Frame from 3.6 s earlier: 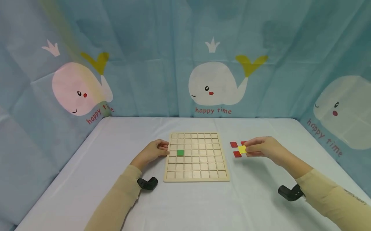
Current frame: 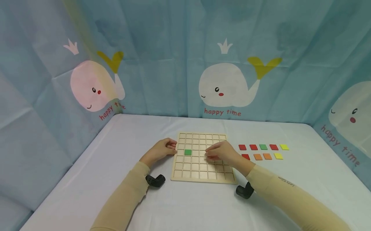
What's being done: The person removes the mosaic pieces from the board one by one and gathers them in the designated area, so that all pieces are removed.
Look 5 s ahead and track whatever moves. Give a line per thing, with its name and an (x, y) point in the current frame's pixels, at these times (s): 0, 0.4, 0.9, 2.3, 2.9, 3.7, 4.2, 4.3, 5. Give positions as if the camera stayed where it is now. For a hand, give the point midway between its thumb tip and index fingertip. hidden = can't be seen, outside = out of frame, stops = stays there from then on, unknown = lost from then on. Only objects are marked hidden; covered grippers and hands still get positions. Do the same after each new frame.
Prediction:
green square mosaic tile: (188, 152) (188, 152) (188, 152) (187, 152) (187, 152) (197, 152) (205, 149) (207, 151) (217, 150)
right hand: (202, 154) (194, 153) (188, 152) (184, 152) (184, 152) (195, 151) (203, 149) (205, 150) (217, 148)

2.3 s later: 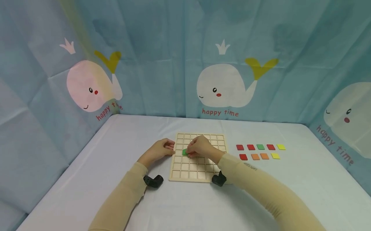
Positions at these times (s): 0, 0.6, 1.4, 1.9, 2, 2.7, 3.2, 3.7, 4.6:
green square mosaic tile: (185, 152) (185, 152) (195, 153) (203, 149) (205, 151) (215, 150) (225, 147) (240, 146) (259, 147)
right hand: (183, 152) (182, 152) (193, 151) (202, 149) (203, 150) (215, 148) (225, 145) (239, 144) (258, 146)

